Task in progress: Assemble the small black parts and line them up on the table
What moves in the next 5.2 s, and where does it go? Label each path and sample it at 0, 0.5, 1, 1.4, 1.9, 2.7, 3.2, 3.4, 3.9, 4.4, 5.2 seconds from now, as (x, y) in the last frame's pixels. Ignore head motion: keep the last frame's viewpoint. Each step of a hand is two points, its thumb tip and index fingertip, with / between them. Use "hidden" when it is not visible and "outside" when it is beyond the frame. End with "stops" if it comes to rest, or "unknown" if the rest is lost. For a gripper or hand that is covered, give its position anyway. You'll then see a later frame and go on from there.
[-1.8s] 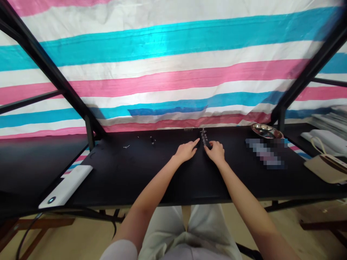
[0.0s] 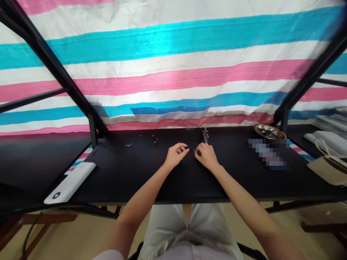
black bolt: (189, 148) (189, 149) (188, 146) (190, 148) (190, 149) (190, 149) (189, 149) (188, 149) (178, 143) (157, 140) (157, 140)
small dark nut: (195, 150) (195, 151) (194, 147) (194, 148) (194, 149) (193, 149) (191, 149) (190, 149) (179, 145) (157, 142) (157, 143)
left hand: (189, 150)/(187, 147) (189, 151)/(188, 148) (187, 148)/(184, 147) (189, 150)/(186, 149) (190, 152)/(187, 151) (191, 152)/(187, 151) (191, 152)/(188, 151) (191, 152)/(189, 151) (183, 145)/(180, 147) (159, 141)/(157, 141) (159, 142)/(157, 142)
right hand: (197, 152)/(197, 152) (197, 152)/(197, 152) (198, 149)/(196, 148) (197, 150)/(194, 148) (197, 151)/(193, 147) (195, 154)/(191, 147) (194, 154)/(191, 147) (193, 155)/(190, 147) (193, 156)/(191, 143) (193, 157)/(188, 151) (193, 157)/(188, 153)

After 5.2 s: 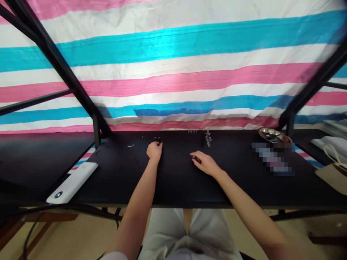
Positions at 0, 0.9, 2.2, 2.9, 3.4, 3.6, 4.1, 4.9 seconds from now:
black bolt: hidden hidden (200, 143) (184, 147) stops
small dark nut: hidden hidden hidden (206, 146) (200, 147) (197, 147) (189, 148) (191, 147)
left hand: (162, 143)/(159, 144) (167, 145)/(165, 147) (200, 145)/(200, 144) (184, 148)/(182, 147) stops
right hand: (195, 160)/(190, 155) (205, 151)/(203, 148) unknown

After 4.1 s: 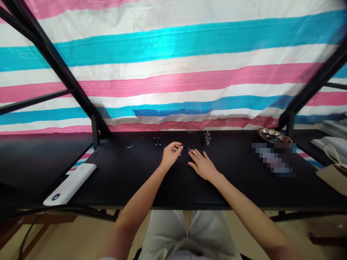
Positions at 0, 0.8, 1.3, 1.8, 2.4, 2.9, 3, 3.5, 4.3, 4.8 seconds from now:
black bolt: (184, 147) (185, 148) (187, 146) (187, 147) (187, 150) (185, 149) (185, 149) (176, 144) (165, 143) (165, 141)
small dark nut: (189, 149) (191, 148) (192, 145) (191, 146) (189, 150) (187, 150) (187, 150) (178, 146) (165, 145) (166, 144)
left hand: (183, 148)/(181, 145) (184, 148)/(180, 146) (184, 148)/(180, 148) (185, 149)/(184, 148) (185, 149)/(184, 148) (185, 149)/(184, 147) (186, 150)/(185, 148) (179, 147)/(179, 146) (167, 146)/(165, 146) (167, 145)/(165, 147)
right hand: (190, 163)/(188, 153) (195, 155)/(191, 150) (202, 149)/(199, 142) (200, 152)/(198, 141) (196, 153)/(194, 143) (196, 163)/(189, 148) (196, 163)/(189, 148) (194, 160)/(190, 148) stops

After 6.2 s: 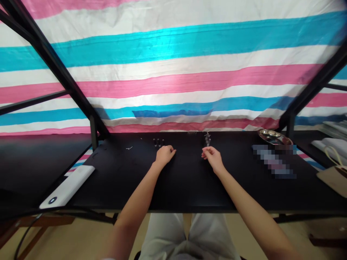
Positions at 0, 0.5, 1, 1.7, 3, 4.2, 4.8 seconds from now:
black bolt: hidden (202, 141) (200, 143) (188, 149) (189, 152) (171, 144) (169, 143)
small dark nut: (208, 145) (209, 146) (208, 144) (195, 149) (192, 153) (171, 147) (169, 146)
left hand: (175, 151)/(173, 153) (200, 151)/(202, 140) (200, 147)/(199, 145) (188, 150)/(185, 150) (192, 155)/(191, 153) (172, 147)/(170, 148) (171, 147)/(168, 148)
right hand: (204, 150)/(203, 150) (208, 148)/(209, 147) (207, 145)/(209, 146) (198, 153)/(199, 154) (193, 155)/(192, 155) (194, 155)/(191, 155) (197, 154)/(195, 155)

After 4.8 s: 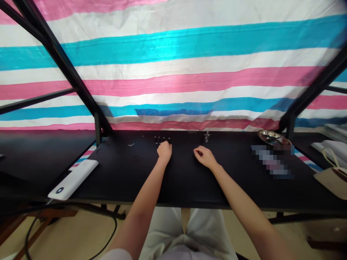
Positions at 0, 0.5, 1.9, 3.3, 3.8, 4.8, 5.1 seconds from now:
black bolt: hidden hidden (187, 144) (188, 148) (188, 148) (175, 142) (175, 141)
small dark nut: hidden (207, 142) (193, 145) (191, 149) (190, 149) (175, 145) (175, 145)
left hand: (171, 145)/(169, 146) (192, 150)/(192, 145) (186, 145)/(184, 146) (190, 149)/(187, 149) (189, 147)/(185, 147) (177, 145)/(176, 145) (176, 145)/(174, 145)
right hand: (196, 152)/(194, 153) (208, 144)/(208, 144) (196, 148)/(197, 149) (193, 150)/(193, 151) (192, 150)/(193, 151) (189, 152)/(187, 152) (188, 152)/(186, 153)

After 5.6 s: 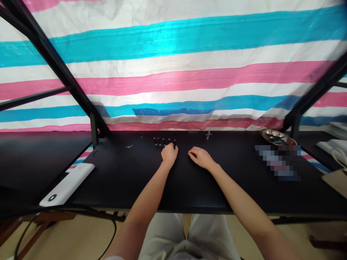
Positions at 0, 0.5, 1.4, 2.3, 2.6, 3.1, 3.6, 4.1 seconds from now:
small dark nut: hidden (210, 139) (198, 143) (196, 146) (195, 148) (194, 150) (190, 149) (189, 150)
left hand: (176, 146)/(175, 147) (180, 148)/(178, 152) (191, 153)/(192, 144) (189, 151)/(189, 149) (191, 152)/(191, 150) (192, 153)/(191, 150) (191, 151)/(189, 149) (187, 150)/(185, 153)
right hand: (190, 154)/(189, 155) (206, 141)/(213, 136) (198, 146)/(196, 144) (197, 150)/(194, 145) (198, 151)/(193, 145) (195, 153)/(191, 148) (191, 153)/(189, 148) (190, 154)/(190, 147)

